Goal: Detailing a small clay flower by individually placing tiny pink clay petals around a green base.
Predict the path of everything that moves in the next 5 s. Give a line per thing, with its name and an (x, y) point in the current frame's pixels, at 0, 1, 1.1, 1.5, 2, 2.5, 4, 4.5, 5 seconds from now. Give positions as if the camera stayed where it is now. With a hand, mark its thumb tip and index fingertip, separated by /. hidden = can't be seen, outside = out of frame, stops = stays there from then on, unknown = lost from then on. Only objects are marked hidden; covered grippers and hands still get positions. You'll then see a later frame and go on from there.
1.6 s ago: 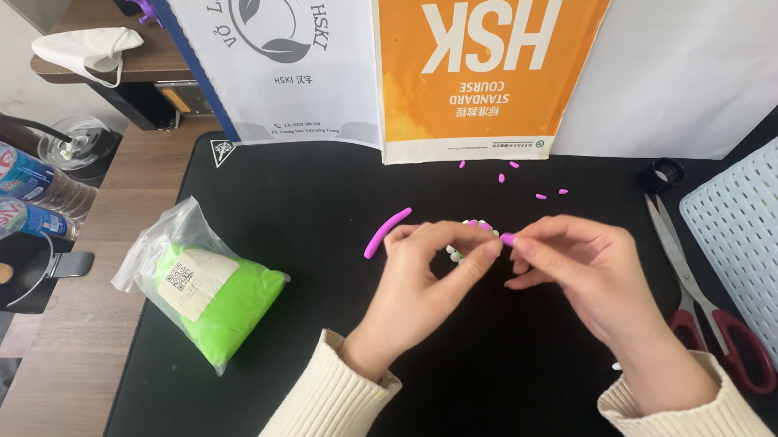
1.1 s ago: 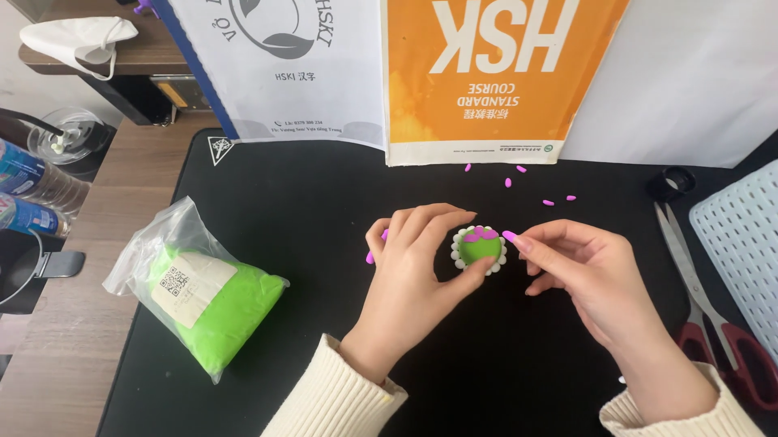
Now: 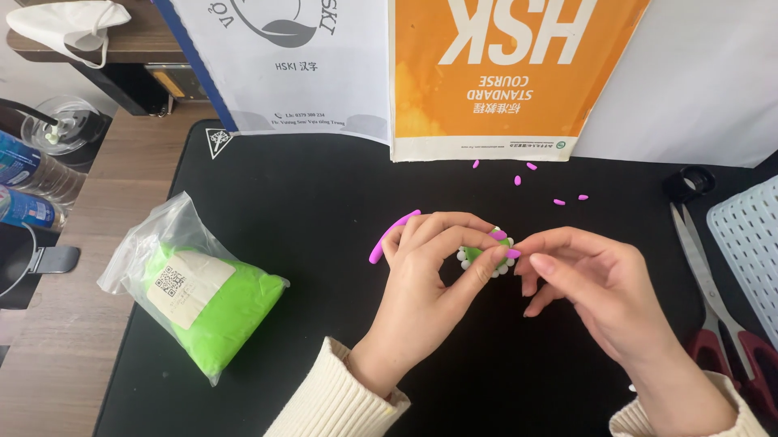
tiny pink clay petal: (512, 254) (507, 240) (502, 242) (502, 239) (498, 246) hidden (503, 242) (502, 248) (500, 248)
left hand: (502, 252)/(504, 261) (474, 234)/(480, 223) (474, 234)/(478, 223) (476, 235)/(478, 224) (477, 237)/(481, 228) (478, 244)/(485, 237) (474, 236)/(477, 214) (498, 277)/(474, 216) (491, 271)/(479, 237)
right hand: (537, 260)/(515, 256) (515, 246)/(516, 254) (512, 251)/(513, 253) (512, 248)/(515, 253) (509, 247)/(509, 257) (512, 245)/(510, 260) (524, 237)/(534, 245) (588, 207)/(583, 185) (501, 191)/(507, 167)

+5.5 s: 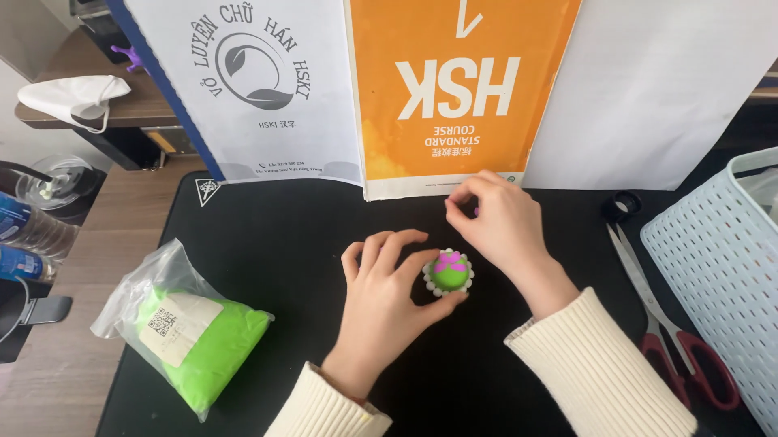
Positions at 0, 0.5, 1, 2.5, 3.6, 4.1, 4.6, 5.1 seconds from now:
tiny pink clay petal: (459, 267) (457, 267) (457, 268) (446, 278) stops
tiny pink clay petal: (473, 211) (512, 227) (476, 222) stops
tiny pink clay petal: (488, 197) (488, 197) (486, 197) hidden hidden (507, 228) hidden hidden
left hand: (463, 290)/(437, 259) (450, 289)/(445, 253) (454, 287)/(434, 242) (458, 296)/(443, 246) (456, 288)/(446, 258) (460, 287)/(435, 257) (412, 250)/(404, 225) (396, 247)/(391, 224)
right hand: (451, 204)/(457, 208) (510, 222)/(509, 217) (485, 200)/(492, 202) (486, 237)/(485, 231) (472, 266)/(464, 266) (500, 233)/(509, 239) (503, 227)/(500, 229) (495, 235)/(495, 233)

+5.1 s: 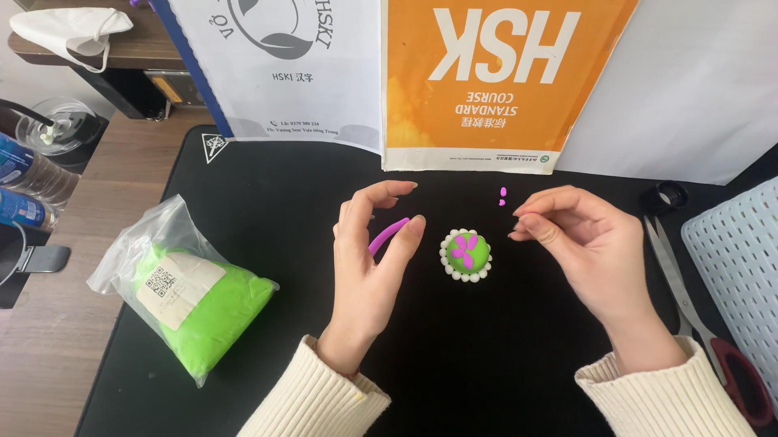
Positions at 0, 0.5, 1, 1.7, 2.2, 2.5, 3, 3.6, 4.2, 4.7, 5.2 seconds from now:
left hand: (417, 222)/(413, 196) (416, 225)/(414, 196) (417, 227)/(416, 197) (422, 233)/(419, 199) (425, 233)/(422, 199) (425, 236)/(422, 199) (427, 239)/(424, 202) (429, 240)/(425, 204) (432, 242)/(431, 207) (436, 244)/(435, 211) (437, 244)/(436, 212)
right hand: (526, 218)/(526, 216) (536, 213)/(541, 190) (548, 206)/(547, 214) (555, 215)/(554, 185) (544, 213)/(544, 202) (551, 206)/(548, 198) (554, 206)/(547, 207) (549, 205)/(534, 188) (549, 204)/(544, 201) (557, 198)/(550, 193) (550, 208)/(548, 192)

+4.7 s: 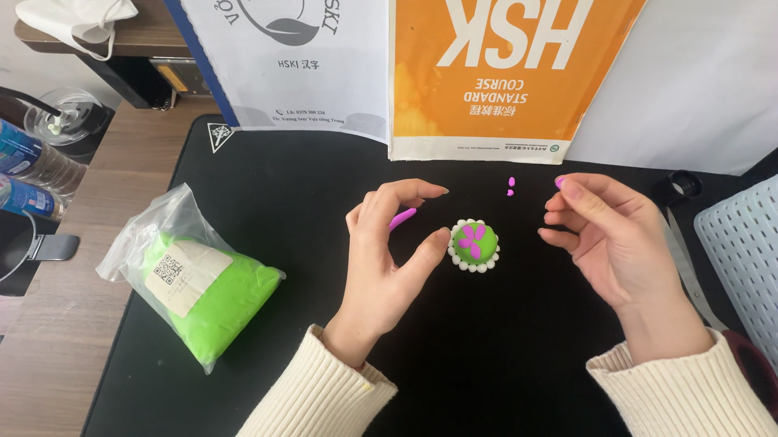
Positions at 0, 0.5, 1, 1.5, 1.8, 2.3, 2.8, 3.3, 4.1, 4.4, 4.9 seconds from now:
tiny pink clay petal: (559, 181) (555, 189) (550, 197) (551, 190) (551, 185) (543, 184) (545, 197) (535, 204) (537, 207) (542, 211) (510, 231)
left hand: (444, 235)/(443, 201) (445, 235)/(444, 202) (447, 236)/(447, 204) (448, 239)/(448, 206) (450, 239)/(449, 206) (448, 240)/(448, 206) (448, 240)/(450, 209) (454, 241)/(452, 214) (455, 242)/(455, 216) (456, 245)/(457, 218) (451, 248)/(456, 222)
right hand: (568, 189)/(561, 183) (560, 199)/(558, 183) (550, 202)/(547, 197) (557, 196)/(550, 187) (557, 197)/(551, 189) (555, 201)/(542, 177) (548, 208)/(545, 202) (542, 218)/(539, 205) (545, 212)/(538, 196) (544, 212)/(529, 192) (518, 233)/(510, 222)

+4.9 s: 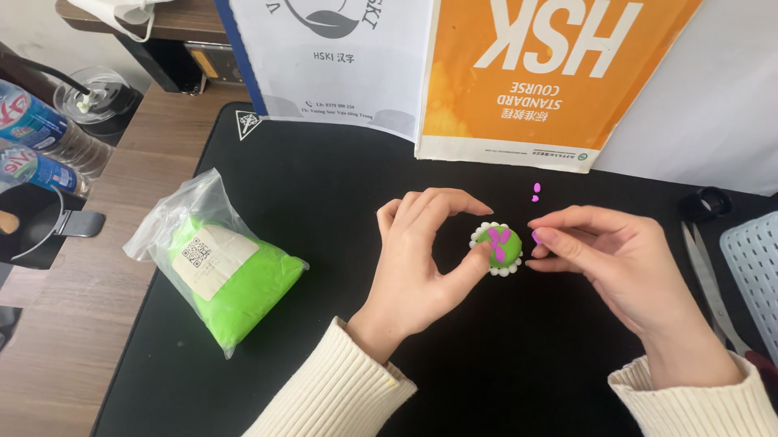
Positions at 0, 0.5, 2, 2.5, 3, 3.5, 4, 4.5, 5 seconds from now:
green clay base with white beaded rim: (497, 248) (492, 251) (483, 253) (482, 254) (486, 249) (497, 246) (505, 246) stops
tiny pink clay petal: (536, 237) (514, 252) (510, 250) (508, 250) (511, 249) (510, 247) (515, 247) stops
left hand: (482, 249)/(488, 223) (485, 249)/(485, 224) (483, 256)/(483, 229) (484, 260)/(482, 227) (485, 255)/(485, 227) (488, 249)/(486, 223) (514, 275)/(501, 214) (521, 256)/(505, 225) (522, 274)/(497, 225)
right hand: (545, 239)/(536, 227) (522, 255)/(529, 237) (514, 247)/(515, 230) (501, 248)/(514, 238) (525, 247)/(516, 238) (521, 253)/(513, 238) (529, 259)/(508, 242) (558, 247)/(540, 227) (555, 248)/(538, 230)

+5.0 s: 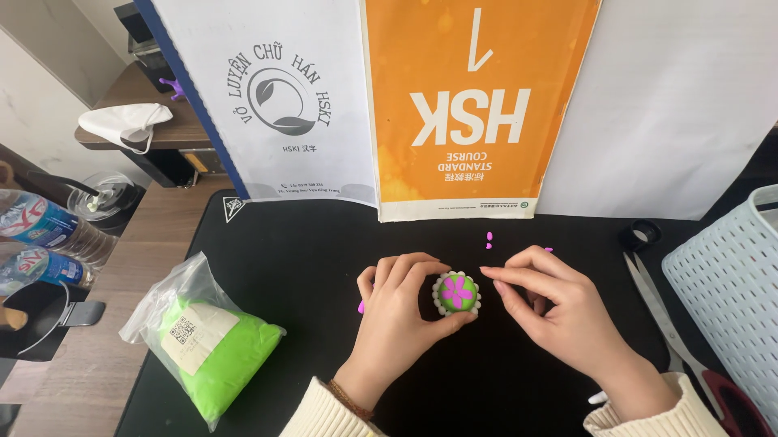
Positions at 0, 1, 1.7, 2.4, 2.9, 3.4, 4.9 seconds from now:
tiny pink clay petal: (467, 295) hidden (452, 280) (459, 290) stops
left hand: (475, 317)/(448, 274) (474, 327)/(454, 283) (451, 311)/(446, 268) (469, 319)/(444, 261) (304, 265)/(307, 241) (364, 271)/(360, 251) (344, 268)/(355, 274)
right hand: (498, 290)/(480, 275) (480, 327)/(456, 305) (497, 295)/(480, 262) (544, 281)/(530, 253) unknown

